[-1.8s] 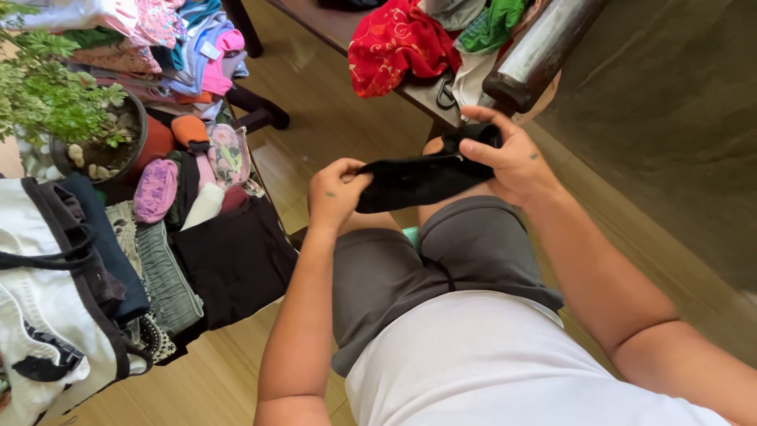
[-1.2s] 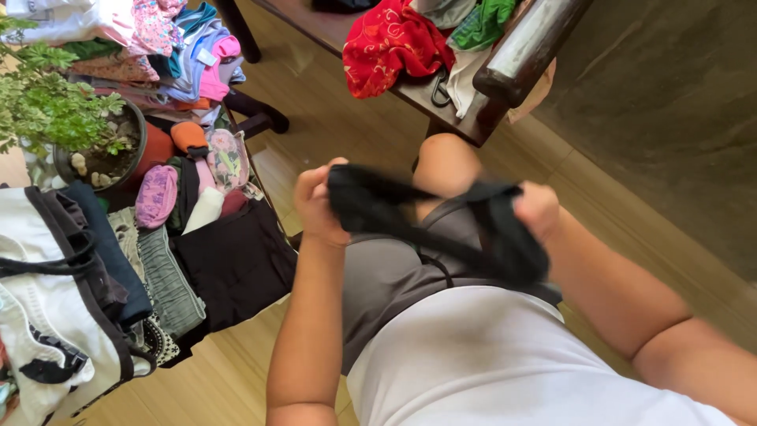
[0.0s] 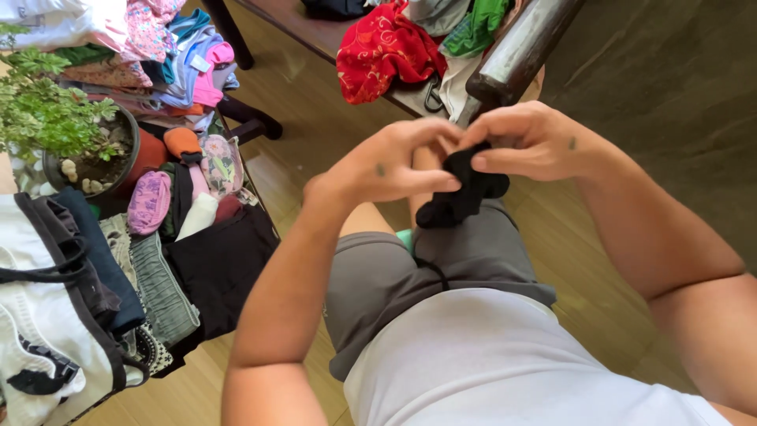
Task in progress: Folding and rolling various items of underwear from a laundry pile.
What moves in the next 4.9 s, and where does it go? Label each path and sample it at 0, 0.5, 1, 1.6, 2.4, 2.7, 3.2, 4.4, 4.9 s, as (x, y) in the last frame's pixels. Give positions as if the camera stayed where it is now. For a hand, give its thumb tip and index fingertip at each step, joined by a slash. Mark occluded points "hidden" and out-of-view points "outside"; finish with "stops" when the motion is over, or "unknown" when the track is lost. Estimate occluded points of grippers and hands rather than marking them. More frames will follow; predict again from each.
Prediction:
black underwear: (464, 187) (445, 144) (449, 137) (505, 69) (472, 188) (483, 220) (492, 173) (547, 204) (563, 206)
left hand: (446, 183)/(450, 137) (361, 161)/(358, 151) (356, 156)/(345, 138) (409, 109)/(387, 106) (461, 179)/(459, 166) (456, 193)/(460, 150) (400, 187)/(407, 160) (384, 149)/(383, 144) (541, 229)/(546, 201)
right hand: (484, 163)/(472, 152) (551, 123)/(550, 108) (562, 107)/(555, 95) (598, 123)/(588, 117) (500, 162)/(482, 137) (470, 197)/(462, 174) (573, 129)/(571, 112) (612, 184)/(605, 182) (620, 165)/(604, 163)

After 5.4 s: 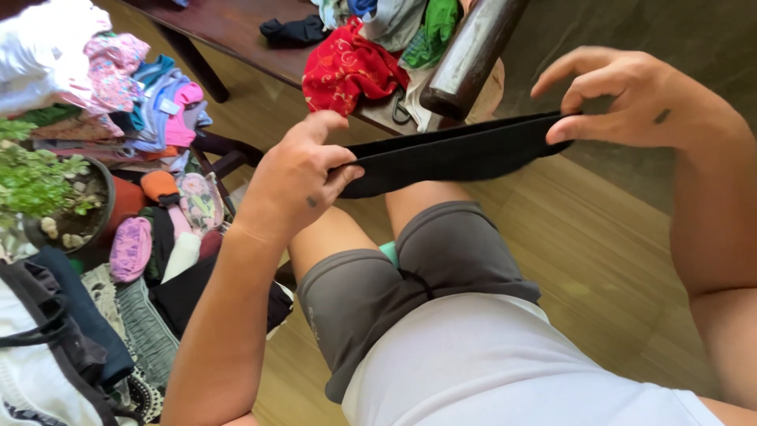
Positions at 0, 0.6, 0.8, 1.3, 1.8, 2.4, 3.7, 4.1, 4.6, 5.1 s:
black underwear: (447, 154) (440, 162) (445, 142) (436, 155) (448, 214) (446, 207) (438, 182) (427, 172) (424, 169) (426, 180)
left hand: (362, 175)/(352, 164) (353, 167)/(345, 153) (351, 157)/(345, 145) (354, 161)/(344, 133) (397, 272)/(389, 262) (387, 246)/(385, 243) (423, 201)/(423, 192) (419, 186)/(416, 172) (413, 188)/(408, 174) (379, 176)/(377, 178)
right hand: (555, 141)/(573, 120) (550, 118)/(555, 100) (548, 113)/(556, 93) (532, 98)/(532, 80) (536, 239)/(536, 233) (531, 210)/(523, 205) (472, 192)/(460, 182) (450, 181)/(441, 168) (437, 184)/(430, 167) (431, 161)/(425, 160)

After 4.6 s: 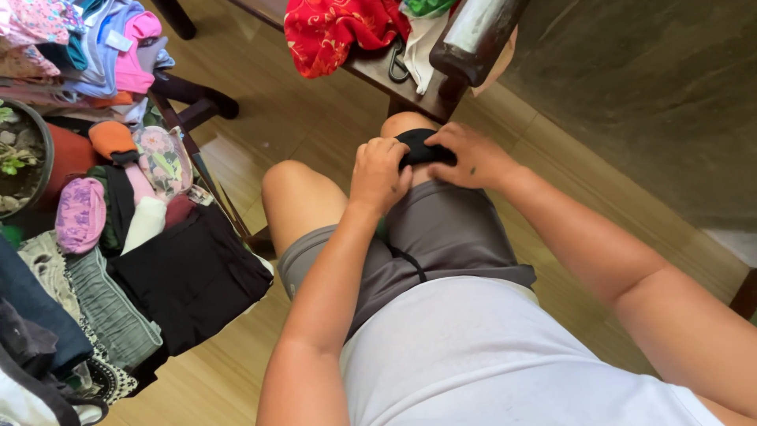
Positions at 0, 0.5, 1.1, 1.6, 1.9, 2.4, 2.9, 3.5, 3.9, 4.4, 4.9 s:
black underwear: (423, 148) (425, 160) (392, 194) (413, 208) (421, 199) (414, 193) (371, 172) (373, 166) (384, 171) (391, 189) (399, 177)
left hand: (410, 168)/(406, 153) (376, 154)/(373, 155) (365, 157)/(356, 159) (381, 178)/(389, 162) (391, 167)/(393, 150) (405, 169)/(411, 172) (350, 149)/(341, 146) (374, 170)/(363, 165) (345, 177)/(376, 173) (391, 185)/(392, 168) (395, 170)/(394, 167)
right hand: (436, 165)/(430, 146) (432, 140)/(425, 138) (410, 184)/(401, 182) (440, 138)/(407, 182) (418, 172)/(404, 172) (421, 159)/(410, 154) (423, 214)/(404, 181) (395, 163)/(388, 160) (402, 158)/(398, 146) (399, 178)/(406, 168) (417, 150)/(408, 156)

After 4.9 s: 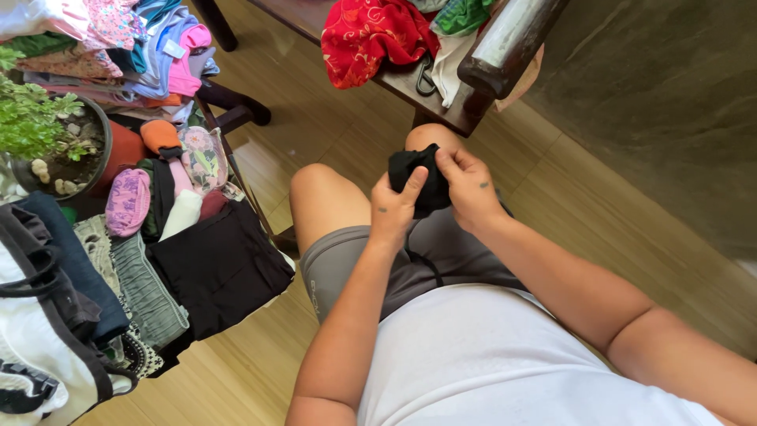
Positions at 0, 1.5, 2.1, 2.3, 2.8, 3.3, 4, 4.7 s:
black underwear: (421, 179) (435, 163) (427, 163) (417, 160) (410, 178) (417, 176) (423, 163) (429, 157)
left hand: (418, 171)/(416, 169) (438, 178)/(423, 156) (420, 179)/(417, 168) (411, 148)/(402, 150) (378, 146)/(399, 165) (396, 150)/(397, 171) (421, 163)/(401, 168) (416, 171)/(415, 162)
right hand: (440, 153)/(430, 159) (447, 166)/(440, 150) (439, 150)/(432, 147) (427, 159)/(423, 170) (425, 159)/(403, 166) (436, 151)/(414, 163) (447, 136)/(427, 140) (456, 124)/(432, 136)

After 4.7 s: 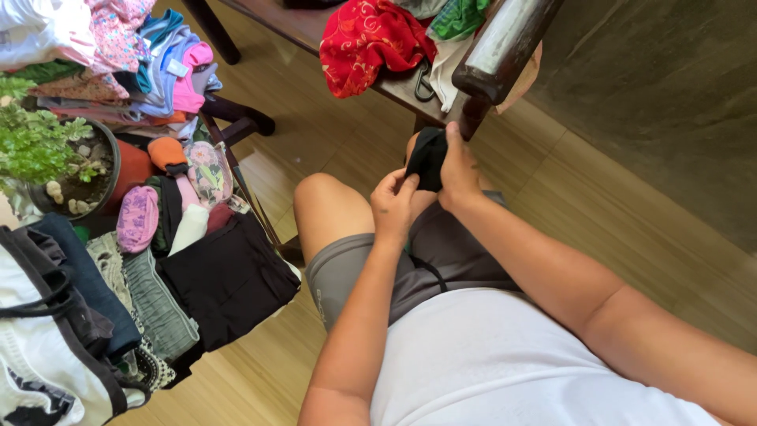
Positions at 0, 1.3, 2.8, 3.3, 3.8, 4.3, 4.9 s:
black underwear: (428, 159) (417, 170) (468, 185) (463, 185) (469, 182) (463, 172) (465, 178)
left hand: (416, 174)/(415, 164) (401, 150)/(400, 158) (458, 185)/(443, 176) (445, 188)/(442, 176) (464, 199)/(453, 176) (457, 186)/(437, 169) (447, 200)/(444, 180)
right hand: (454, 125)/(431, 137) (438, 138)/(414, 148) (476, 184)/(476, 164) (481, 183)/(477, 168) (478, 186)/(471, 174) (484, 173)/(485, 156) (485, 181)/(490, 171)

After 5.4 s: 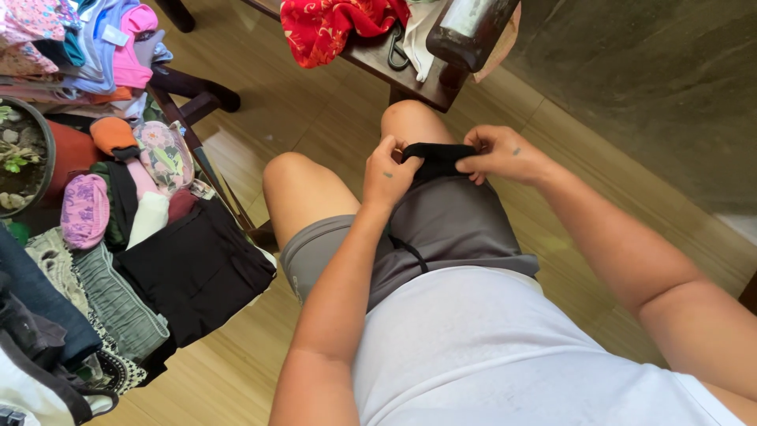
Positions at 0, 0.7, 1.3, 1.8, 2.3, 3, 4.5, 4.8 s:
black underwear: (439, 157) (434, 156) (433, 162) (442, 166) (452, 165) (356, 144) (90, 119) (95, 130)
left hand: (417, 155)/(406, 153) (409, 164)/(399, 156) (407, 171)/(398, 170) (426, 186)/(411, 180) (434, 188)/(428, 158) (346, 157)/(337, 147) (132, 145)/(87, 127) (90, 176)/(72, 169)
right hand: (465, 166)/(465, 153) (465, 154)/(465, 144) (472, 163)/(458, 155) (465, 176)/(468, 166) (461, 166)/(453, 145) (384, 143)/(374, 125) (387, 175)/(382, 168) (388, 179)/(384, 172)

